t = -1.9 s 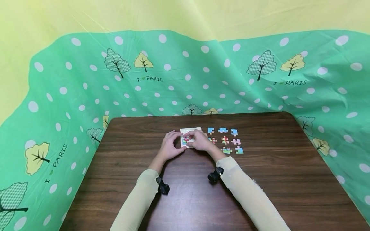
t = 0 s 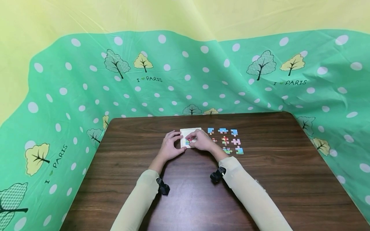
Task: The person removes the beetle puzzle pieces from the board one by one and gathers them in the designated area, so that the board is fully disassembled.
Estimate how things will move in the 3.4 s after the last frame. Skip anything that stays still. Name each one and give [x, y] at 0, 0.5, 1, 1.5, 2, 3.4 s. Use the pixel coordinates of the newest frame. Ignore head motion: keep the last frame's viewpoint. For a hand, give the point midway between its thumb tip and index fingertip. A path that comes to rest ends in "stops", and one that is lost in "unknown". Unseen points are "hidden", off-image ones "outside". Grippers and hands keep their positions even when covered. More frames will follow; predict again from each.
red, blue and green corner puzzle piece: [188, 141] [190, 140] [195, 141] [201, 141] [208, 142] [213, 150]
right hand: [193, 142] [195, 141] [200, 142] [206, 142] [212, 144] [218, 149]

